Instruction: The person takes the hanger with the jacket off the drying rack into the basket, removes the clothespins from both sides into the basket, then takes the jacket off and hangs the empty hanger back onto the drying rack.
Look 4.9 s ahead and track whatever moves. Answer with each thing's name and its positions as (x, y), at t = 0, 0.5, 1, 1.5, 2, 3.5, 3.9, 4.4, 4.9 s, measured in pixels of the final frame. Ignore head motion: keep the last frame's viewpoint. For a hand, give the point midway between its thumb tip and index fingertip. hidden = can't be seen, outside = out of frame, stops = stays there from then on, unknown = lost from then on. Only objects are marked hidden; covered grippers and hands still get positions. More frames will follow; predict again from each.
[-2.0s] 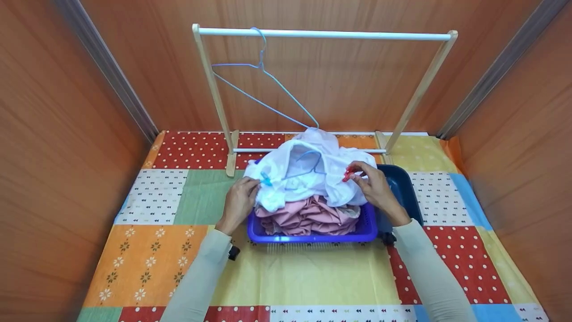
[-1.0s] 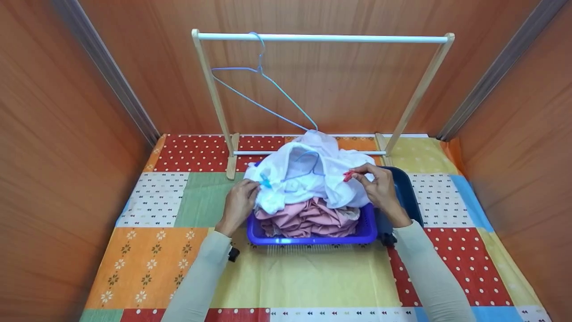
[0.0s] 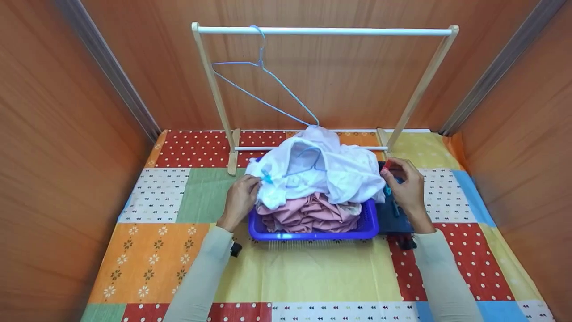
red clothespin: (388, 165) (396, 178) (396, 187) (394, 194) (383, 207) stops
right hand: (382, 165) (391, 175) (391, 184) (387, 194) (388, 189) (320, 187) (294, 185) (270, 176) (259, 174)

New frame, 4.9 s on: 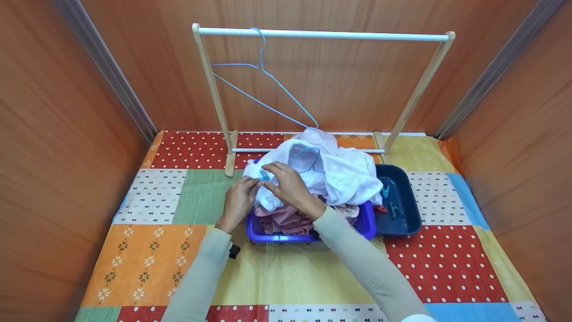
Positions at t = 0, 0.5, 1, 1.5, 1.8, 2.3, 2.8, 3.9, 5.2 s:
turquoise clothespin: (265, 177) (265, 177) (265, 177) (266, 179) (265, 177) (267, 179) (288, 181) (361, 175) (393, 194)
right hand: (257, 175) (255, 175) (257, 177) (257, 175) (256, 175) (259, 180) (280, 182) (355, 174) (389, 193)

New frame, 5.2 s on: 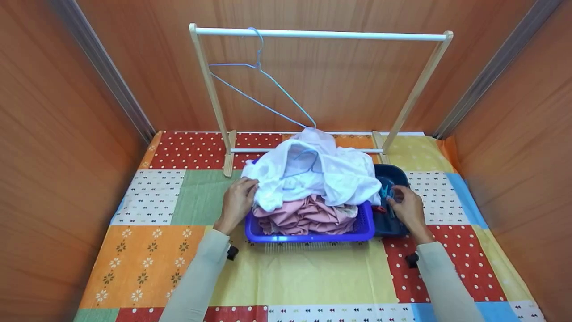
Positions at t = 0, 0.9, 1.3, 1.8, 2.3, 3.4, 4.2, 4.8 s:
right hand: (387, 193) (371, 181) (353, 175) (327, 174) (317, 173) (337, 176) (353, 179) (363, 178)

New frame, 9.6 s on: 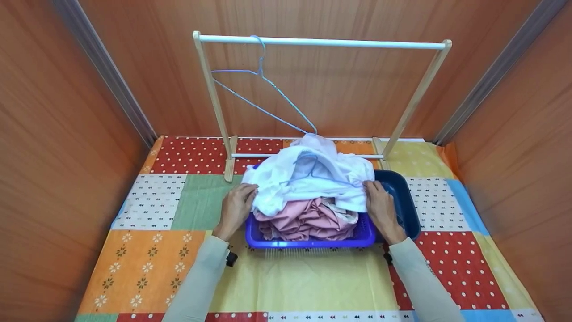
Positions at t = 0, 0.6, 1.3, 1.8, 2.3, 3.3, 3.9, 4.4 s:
blue wire hanger: (309, 179) (308, 178) (316, 179) (328, 177) (342, 174) (378, 148) (390, 128) (390, 116)
right hand: (360, 186) (361, 183) (374, 178) (388, 175) (403, 175) (435, 168) (446, 158) (445, 150)

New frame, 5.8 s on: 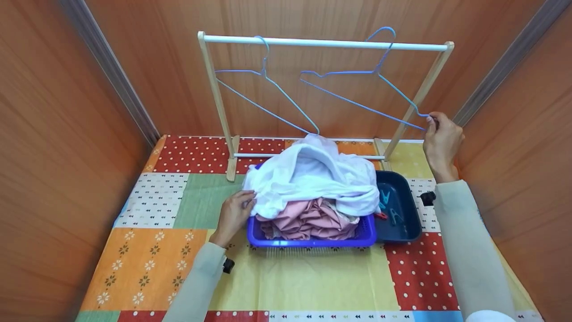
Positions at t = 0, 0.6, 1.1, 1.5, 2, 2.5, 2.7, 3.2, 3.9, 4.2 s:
blue wire hanger: (371, 85) (367, 73) (356, 82) (350, 89) (348, 90) (344, 93) stops
right hand: (426, 116) (421, 102) (406, 108) (401, 113) (401, 115) (401, 133) (393, 147) (367, 175) (360, 187) (361, 188)

